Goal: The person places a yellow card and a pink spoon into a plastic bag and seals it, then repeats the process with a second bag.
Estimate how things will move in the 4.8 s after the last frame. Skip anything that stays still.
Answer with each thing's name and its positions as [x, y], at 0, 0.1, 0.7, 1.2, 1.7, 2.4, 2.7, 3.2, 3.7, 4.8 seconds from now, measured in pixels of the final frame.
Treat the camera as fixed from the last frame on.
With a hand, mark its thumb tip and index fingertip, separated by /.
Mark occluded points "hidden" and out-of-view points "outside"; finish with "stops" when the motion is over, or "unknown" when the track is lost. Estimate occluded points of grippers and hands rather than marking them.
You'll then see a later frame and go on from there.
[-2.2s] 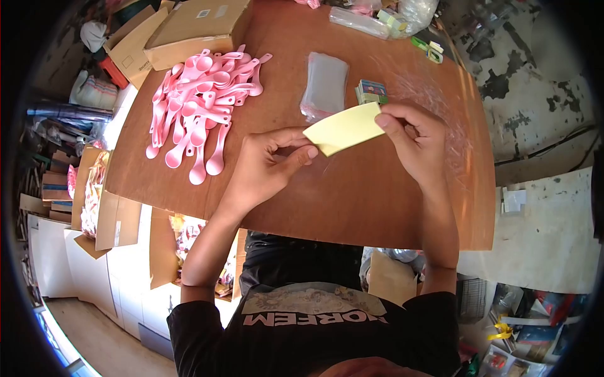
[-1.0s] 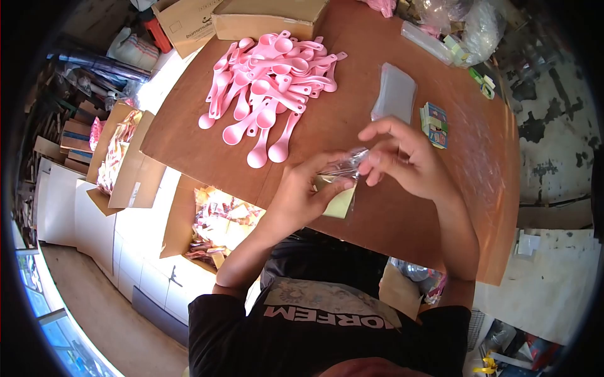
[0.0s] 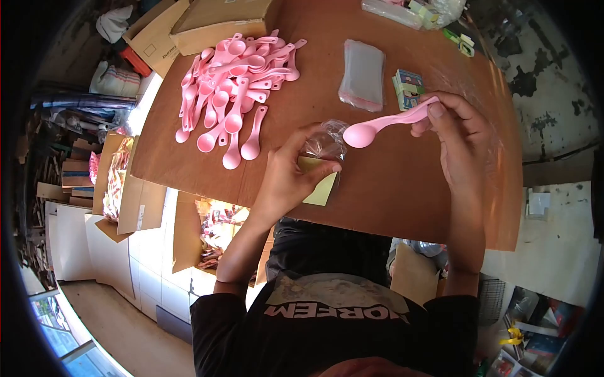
yellow-backed card: [319, 184] [333, 186] [364, 185] [376, 187] [378, 184] [381, 181] [375, 163] [393, 173] [381, 174] [380, 195]
clear plastic bag: [324, 154] [340, 156] [375, 170] [387, 169] [396, 179] [392, 156] [387, 142] [398, 158] [389, 150] [388, 188]
pink plastic spoon: [387, 122] [394, 127] [410, 135] [390, 158] [397, 172] [392, 150] [385, 138] [397, 157] [390, 156] [393, 167]
left hand: [338, 166]/[325, 127] [355, 171]/[345, 130] [375, 143]/[377, 139] [383, 130]/[384, 133] [397, 156]/[397, 145] [378, 138]/[387, 117] [365, 124]/[367, 96] [386, 141]/[384, 111] [388, 172]/[388, 120] [366, 163]/[372, 156]
right hand: [432, 105]/[421, 96] [436, 112]/[426, 102] [433, 121]/[426, 114] [414, 145]/[416, 138] [413, 148]/[416, 146] [483, 130]/[481, 126] [471, 102]/[469, 98] [403, 143]/[403, 125] [416, 157]/[414, 106] [414, 169]/[407, 162]

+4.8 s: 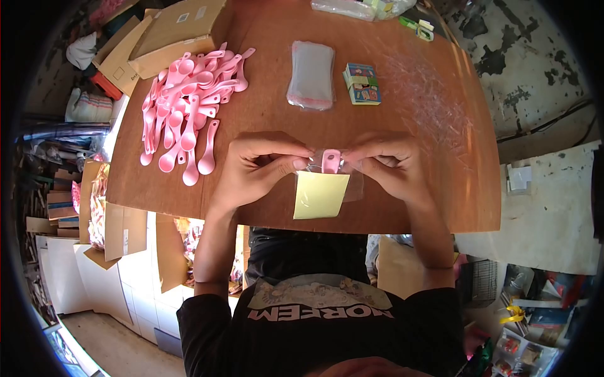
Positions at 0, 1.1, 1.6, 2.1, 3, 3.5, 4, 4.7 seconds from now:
yellow-backed card: [320, 194] [281, 231] hidden hidden hidden hidden hidden hidden
clear plastic bag: [327, 186] [283, 220] hidden hidden hidden hidden hidden hidden
pink plastic spoon: [330, 163] [284, 208] hidden hidden hidden hidden hidden hidden
clear plastic bag: hidden [304, 74] [304, 74] [304, 74] [294, 119] [276, 131] [288, 181] [286, 209]
yellow-backed card: hidden hidden hidden hidden [361, 77] [353, 102] [315, 152] [304, 214]
left hand: [302, 163]/[307, 155] [270, 221]/[274, 196] [217, 256]/[210, 244] [290, 221]/[298, 201] [296, 135]/[298, 131] [275, 130]/[280, 128] [302, 164]/[301, 163] [322, 198]/[320, 160]
right hand: [355, 162]/[345, 156] [310, 213]/[299, 186] [316, 92]/[317, 86] [321, 83]/[322, 81] [368, 98]/[369, 91] [387, 101]/[390, 95] [342, 134]/[341, 127] [318, 190]/[310, 183]

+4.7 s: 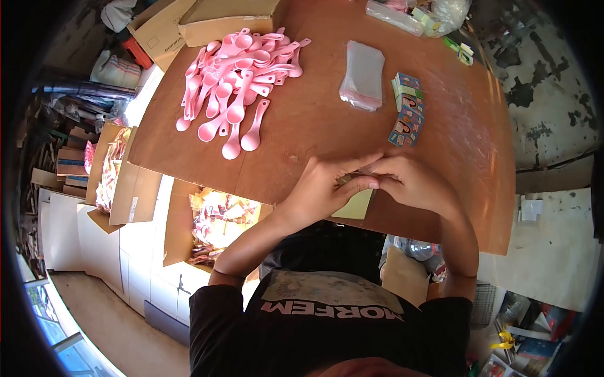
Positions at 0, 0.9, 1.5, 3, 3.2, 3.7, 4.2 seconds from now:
clear plastic bag: [354, 193] [296, 154] [334, 152] [370, 171] [364, 161] [366, 150] [391, 156]
yellow-backed card: [354, 204] [299, 181] [322, 178] [348, 187] [340, 184] [340, 180] [357, 184]
pink plastic spoon: [255, 126] [270, 127] [403, 110] [398, 144] [404, 131] [420, 144] [393, 183]
left hand: [374, 191]/[379, 155] [303, 168]/[300, 144] [325, 166]/[323, 140] [355, 179]/[358, 144] [350, 168]/[351, 147] [351, 158]/[349, 156] [366, 164]/[367, 160]
right hand: [370, 183]/[363, 176] [293, 118]/[289, 108] [448, 106]/[450, 94] [423, 128]/[420, 117] [432, 119]/[431, 107] [450, 120]/[443, 110] [407, 151]/[400, 145]

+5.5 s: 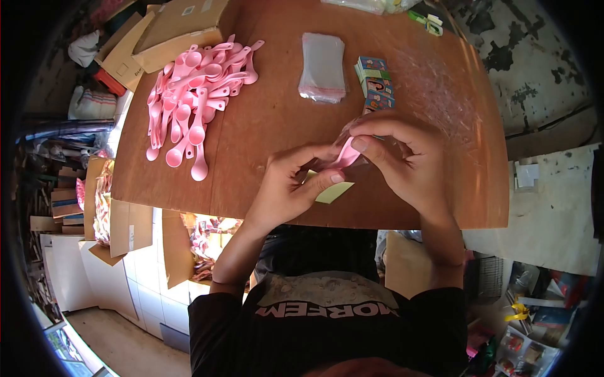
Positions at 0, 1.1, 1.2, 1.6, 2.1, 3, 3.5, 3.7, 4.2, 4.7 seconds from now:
clear plastic bag: [335, 170] [346, 161] [346, 165] [353, 161] [346, 159] [331, 150] [334, 164] [332, 169] [332, 179] [329, 179]
yellow-backed card: [331, 190] hidden hidden [338, 186] [331, 178] [329, 168] [334, 184] [331, 187] [328, 188] [326, 186]
pink plastic spoon: [346, 155] [339, 167] [342, 171] [356, 166] [346, 166] [347, 150] [345, 158] [344, 160] stops
left hand: [341, 179]/[338, 148] [331, 151]/[342, 135] [332, 158]/[344, 145] [325, 152]/[327, 136] [320, 145]/[320, 133] [336, 172]/[331, 137] [316, 153]/[319, 143] [315, 154]/[317, 145] [311, 157]/[316, 150] [301, 159]/[315, 153]
right hand: [359, 145]/[359, 130] [364, 135]/[363, 130] [367, 139]/[368, 136] [500, 118]/[496, 118] [453, 89]/[453, 78] [357, 141]/[354, 112] [350, 155]/[344, 147] [351, 155]/[345, 147] [353, 157]/[346, 150] [358, 159]/[348, 159]

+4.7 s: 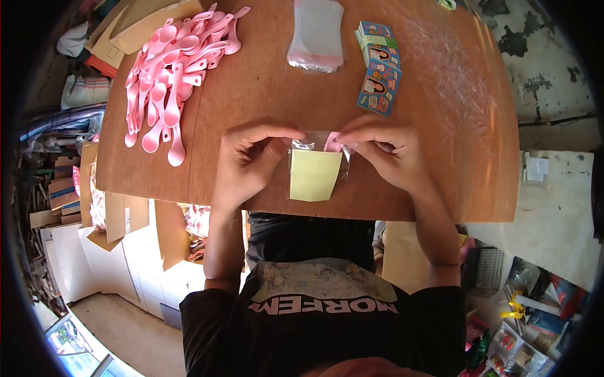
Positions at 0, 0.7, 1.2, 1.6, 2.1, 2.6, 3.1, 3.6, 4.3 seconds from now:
clear plastic bag: [318, 166] [311, 158] [204, 244] hidden hidden hidden hidden hidden hidden
yellow-backed card: [314, 175] [309, 171] [204, 251] hidden hidden hidden hidden hidden hidden
clear plastic bag: hidden [314, 32] [314, 32] [314, 32] [308, 28] [300, 195] [289, 208] [280, 207] [281, 198]
blue printed card: [383, 69] [383, 69] [383, 69] [383, 69] [383, 69] [383, 69] [383, 69] [398, 67] [379, 45]
left hand: [283, 140]/[300, 134] [301, 148]/[293, 111] [202, 237]/[197, 220] [220, 236]/[225, 228] [261, 180]/[278, 161] [288, 198]/[279, 198] [281, 198]/[271, 193] [271, 193]/[262, 189] [268, 190]/[260, 181]
right hand: [355, 141]/[343, 141] [337, 162]/[337, 136] [346, 143]/[341, 128] [325, 53]/[327, 50] [330, 48]/[332, 48] [356, 123]/[358, 110] [399, 82]/[418, 72] [417, 53]/[424, 45] [395, 88]/[407, 84]

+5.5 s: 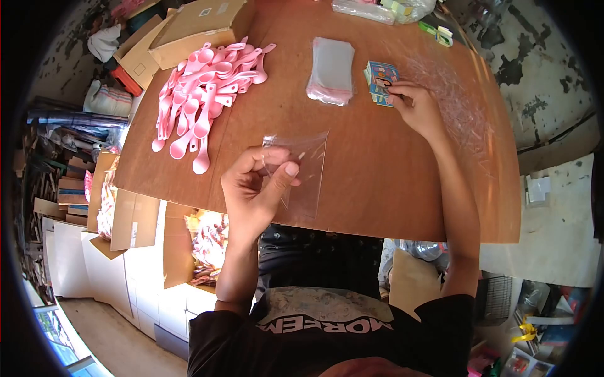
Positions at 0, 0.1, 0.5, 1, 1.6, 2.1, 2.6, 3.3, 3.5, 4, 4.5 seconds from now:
clear plastic bag: [300, 172] [305, 167] [321, 174] [320, 210] [316, 201] [284, 163] [271, 156] [343, 177] [352, 184] [381, 180] [372, 187]
yellow-backed card: [382, 83] [386, 81] [384, 118] [331, 190] [276, 245] [265, 208] [254, 196] [328, 211] [336, 217] [355, 219] [354, 230]
pink plastic spoon: hidden hidden hidden hidden hidden hidden [231, 78] [369, 150] [359, 173] [383, 185] [377, 194]
left hand: [293, 165]/[285, 152] [297, 153]/[290, 137] [328, 159]/[319, 137] [339, 188]/[340, 162] [338, 211]/[337, 175] [298, 185]/[289, 158] [281, 176]/[271, 150] [350, 198]/[344, 165] [353, 204]/[350, 168] [369, 222]/[360, 166] [376, 175]/[372, 145]
right hand: [392, 98]/[390, 88] [400, 90]/[398, 82] [422, 118]/[420, 104] [364, 170]/[362, 156] [341, 228]/[333, 206] [286, 87]/[281, 79] [248, 72]/[243, 69] [405, 131]/[402, 109] [392, 149]/[392, 130] [401, 158]/[412, 121] [394, 153]/[402, 121]

